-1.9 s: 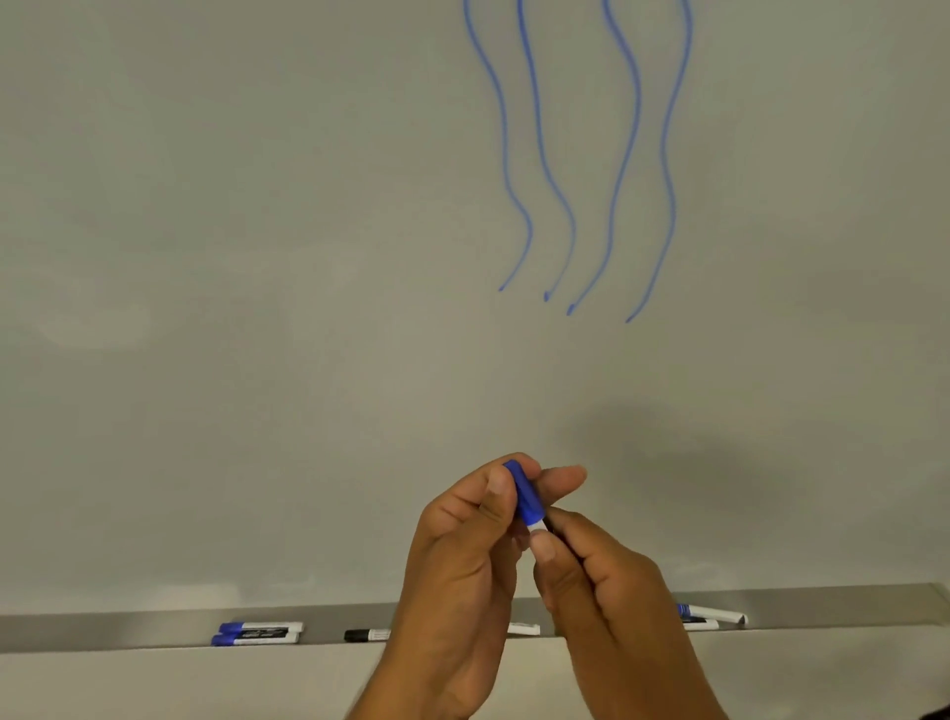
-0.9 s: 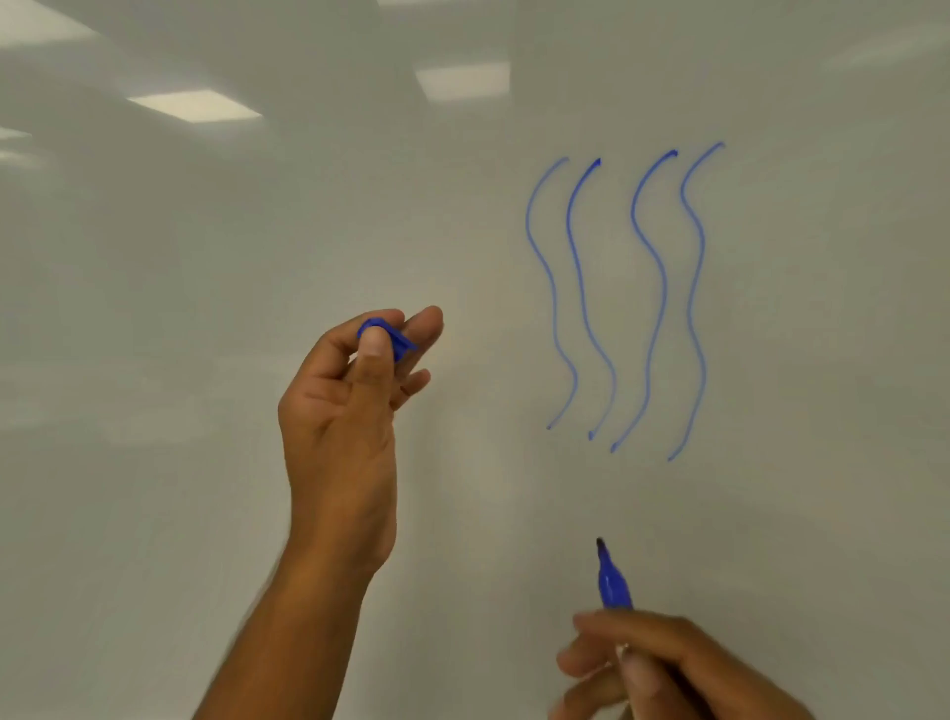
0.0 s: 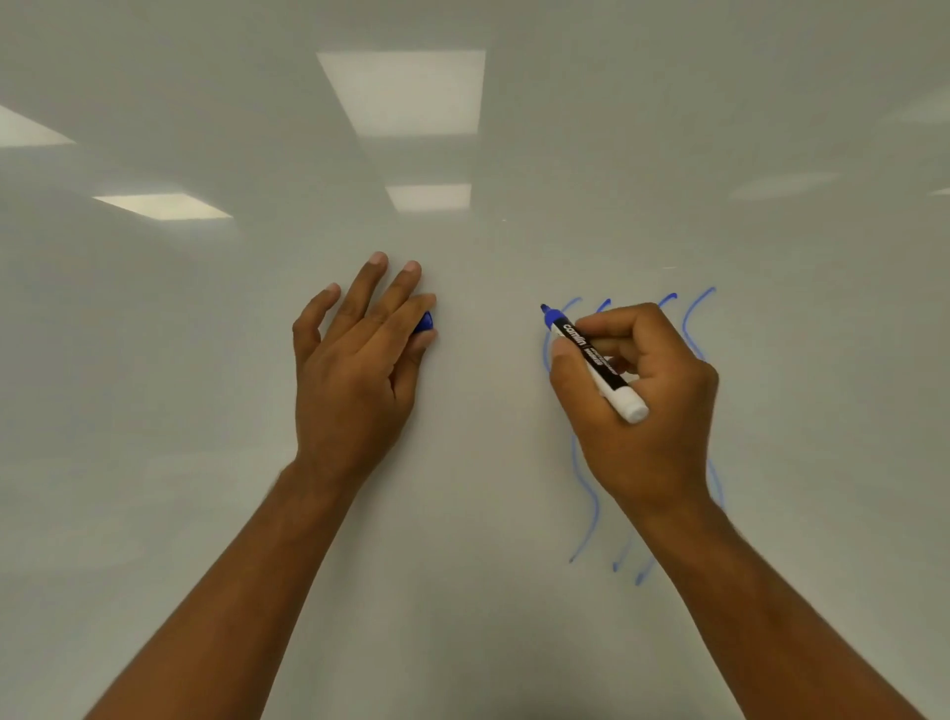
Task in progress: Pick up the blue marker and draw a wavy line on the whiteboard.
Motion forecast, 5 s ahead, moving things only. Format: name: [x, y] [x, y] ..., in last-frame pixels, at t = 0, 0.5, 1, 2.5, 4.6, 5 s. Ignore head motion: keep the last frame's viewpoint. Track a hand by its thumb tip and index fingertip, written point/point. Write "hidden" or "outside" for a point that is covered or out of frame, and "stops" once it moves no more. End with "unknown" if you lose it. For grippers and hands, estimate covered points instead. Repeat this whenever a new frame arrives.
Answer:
blue marker with black label: [597, 365] [582, 444] [595, 619] [675, 713] hidden outside
blue marker cap: [423, 322] [426, 322] [425, 322] [397, 322] hidden outside
left hand: [415, 325]/[412, 288] [413, 324]/[412, 292] [414, 323]/[412, 293] [395, 325]/[399, 290] unknown
right hand: [567, 339]/[579, 338] [563, 427]/[574, 443] [566, 589]/[574, 578] [620, 686]/[637, 652] unknown

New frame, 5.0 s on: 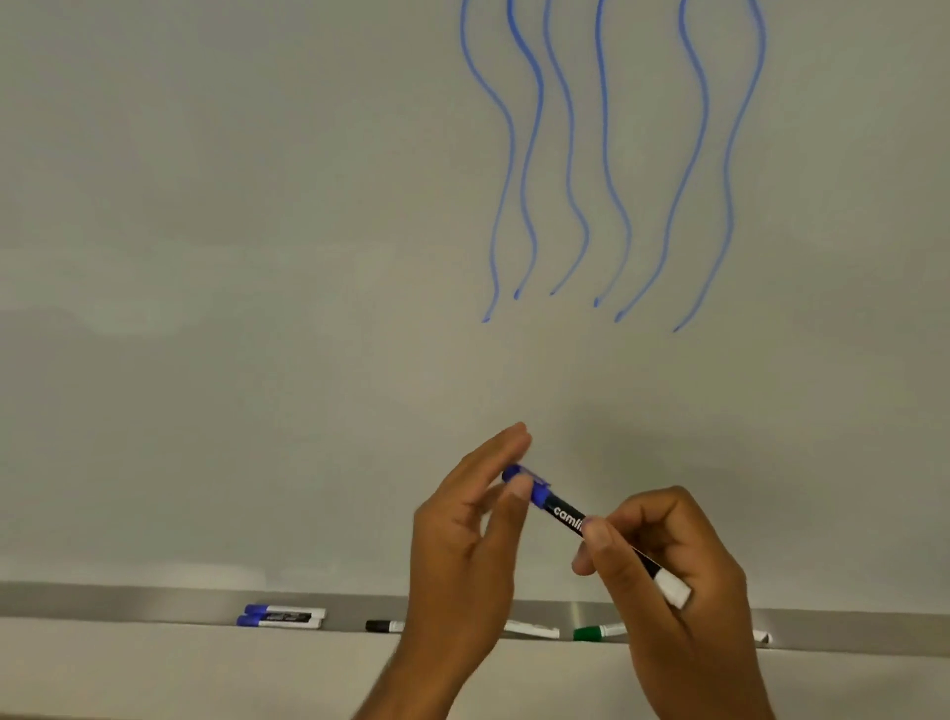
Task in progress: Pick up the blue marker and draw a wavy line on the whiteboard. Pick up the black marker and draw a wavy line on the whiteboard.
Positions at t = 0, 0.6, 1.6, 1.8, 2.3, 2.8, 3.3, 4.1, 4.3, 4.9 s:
blue marker with black label: [597, 536] [499, 657] [293, 595] [287, 595] [285, 596] [267, 589] [268, 602] [268, 602] hidden hidden
blue marker cap: [525, 484] hidden hidden [245, 595] [250, 595] [248, 590] [248, 601] [248, 601] hidden hidden
black marker: [390, 626] [390, 626] [390, 626] [390, 626] [397, 626] [414, 617] [403, 597] [511, 611] [535, 618] [410, 375]
black marker cap: [377, 626] [377, 626] [377, 626] [377, 626] [379, 626] [388, 604] [395, 559] [385, 471] [339, 408] [308, 90]
left hand: [531, 483]/[552, 454] [474, 665]/[495, 648] [271, 626]/[289, 606] [274, 644]/[286, 614] [281, 619]/[299, 588] [320, 621]/[331, 592] [386, 545]/[411, 537] [380, 458]/[414, 465] [312, 399]/[356, 393] [289, 85]/[272, 23]
right hand: [589, 542]/[598, 544] [482, 654]/[497, 648] [420, 658]/[430, 607] [411, 656]/[417, 613] [434, 655]/[414, 623] [423, 632]/[417, 615] [399, 577]/[396, 601] [518, 598]/[482, 620] [527, 627]/[507, 594] [298, 476]/[386, 369]

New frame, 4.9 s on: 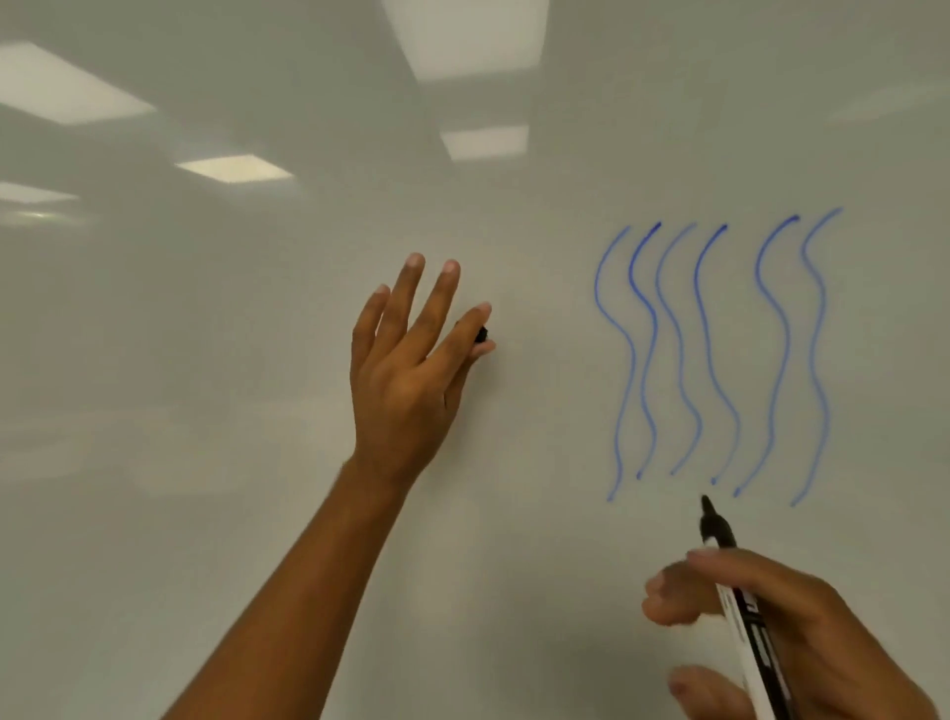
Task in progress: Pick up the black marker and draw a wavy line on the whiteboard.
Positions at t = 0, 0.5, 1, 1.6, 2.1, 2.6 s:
black marker: [745, 619] [650, 278] [609, 330] [639, 495] [613, 274] [593, 516]
black marker cap: [481, 334] [476, 292] stops
left hand: [474, 335]/[469, 299] [465, 294]/[460, 260] [464, 294]/[458, 258] stops
right hand: [669, 719]/[657, 594] [622, 261]/[629, 267] [602, 314]/[607, 321] [608, 479]/[613, 469] [594, 263]/[599, 269] [574, 505]/[579, 512]

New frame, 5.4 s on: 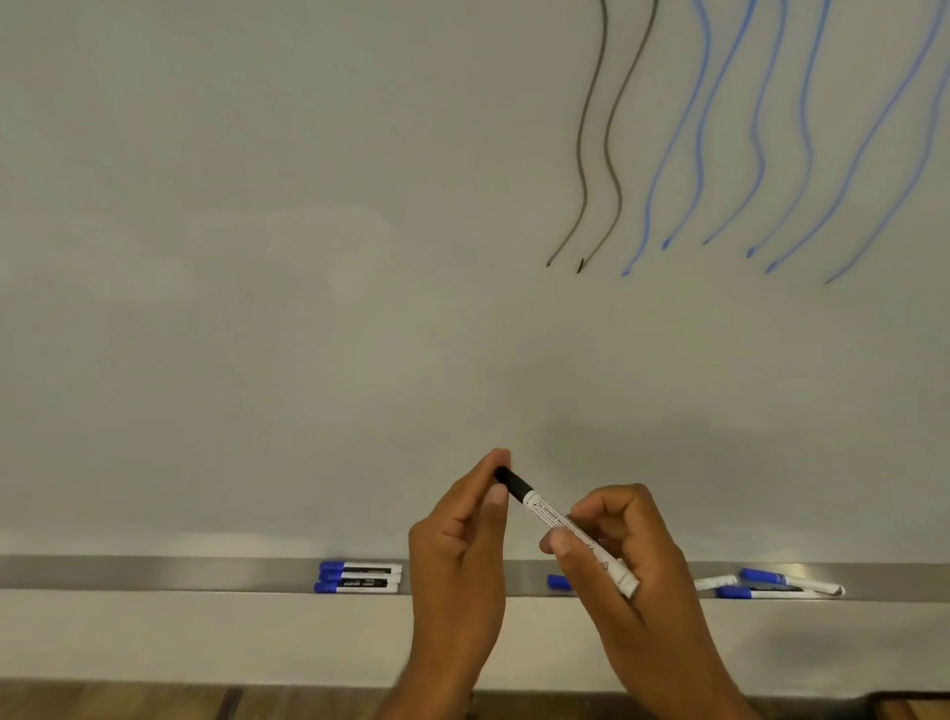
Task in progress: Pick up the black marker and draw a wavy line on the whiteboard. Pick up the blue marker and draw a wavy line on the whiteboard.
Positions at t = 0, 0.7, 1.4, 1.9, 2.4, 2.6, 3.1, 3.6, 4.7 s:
black marker: [568, 533] [508, 586] [453, 589] [447, 589] [431, 589] stops
black marker cap: [512, 482] [442, 573] [404, 586] stops
blue marker with white printed barrel: [772, 594] [772, 594] [772, 594] [772, 594] [772, 594] [772, 594] [772, 594] [794, 589] [680, 552]
blue marker cap: [733, 592] [733, 592] [733, 592] [733, 592] [733, 592] [733, 592] [733, 592] [739, 588] [626, 501]
left hand: [505, 491]/[503, 452] [478, 632]/[492, 591] [430, 659]/[446, 612] [409, 666]/[435, 613] [476, 639]/[480, 603] [528, 635]/[520, 582] [544, 631]/[534, 575] [543, 633]/[532, 574] [618, 485]/[648, 489]
right hand: [557, 546]/[568, 513] [539, 585]/[547, 577] [538, 635]/[550, 596] [538, 640]/[546, 599] [598, 617]/[603, 584] [671, 614]/[671, 584] [763, 606]/[748, 582] [765, 593]/[747, 578] [660, 525]/[654, 580]

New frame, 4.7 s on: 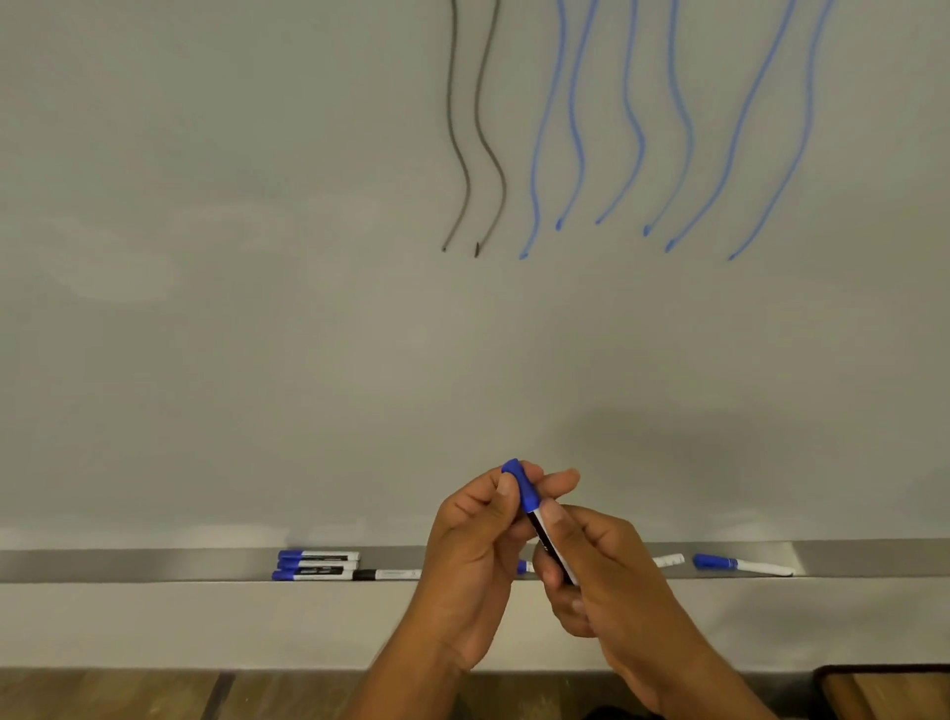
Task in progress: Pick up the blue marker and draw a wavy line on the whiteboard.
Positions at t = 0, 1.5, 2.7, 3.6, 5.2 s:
blue marker with white printed barrel: [546, 534] outside [388, 265] outside hidden
blue marker cap: [521, 485] outside outside outside [423, 349]
left hand: [512, 469]/[543, 473] outside outside outside [395, 344]/[449, 326]
right hand: [544, 508]/[535, 562] outside [400, 257]/[404, 273] outside unknown

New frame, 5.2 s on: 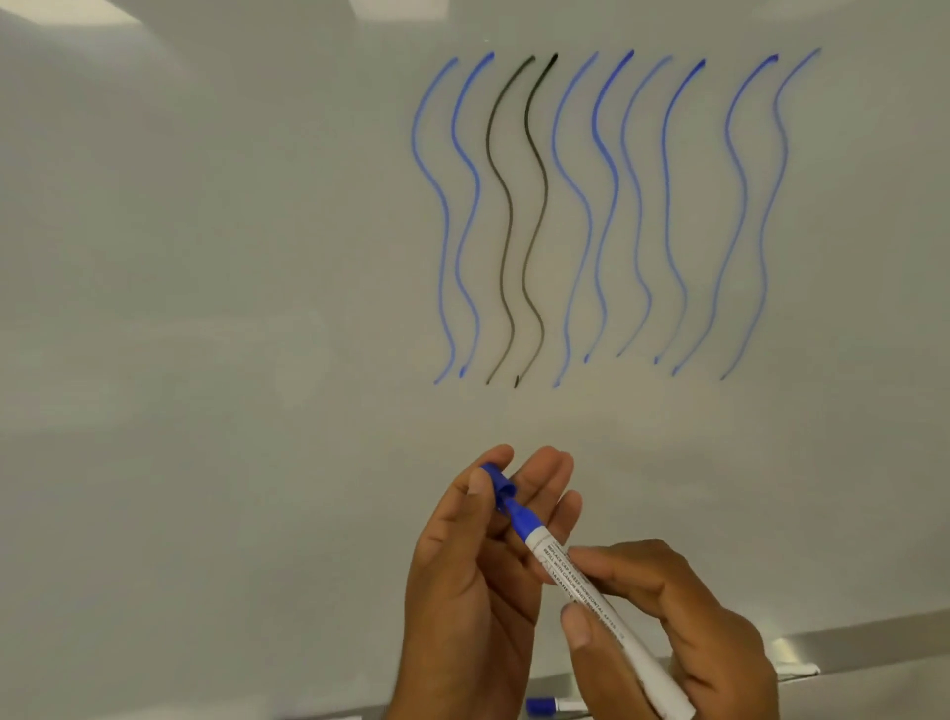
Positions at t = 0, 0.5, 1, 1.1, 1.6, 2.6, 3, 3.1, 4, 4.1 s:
blue marker with white printed barrel: hidden hidden [658, 626] [655, 627] [646, 651] [466, 708] [418, 711] [416, 719] outside outside
blue marker cap: [497, 482] [522, 506] [544, 527] [557, 536] [561, 572] hidden hidden hidden hidden outside

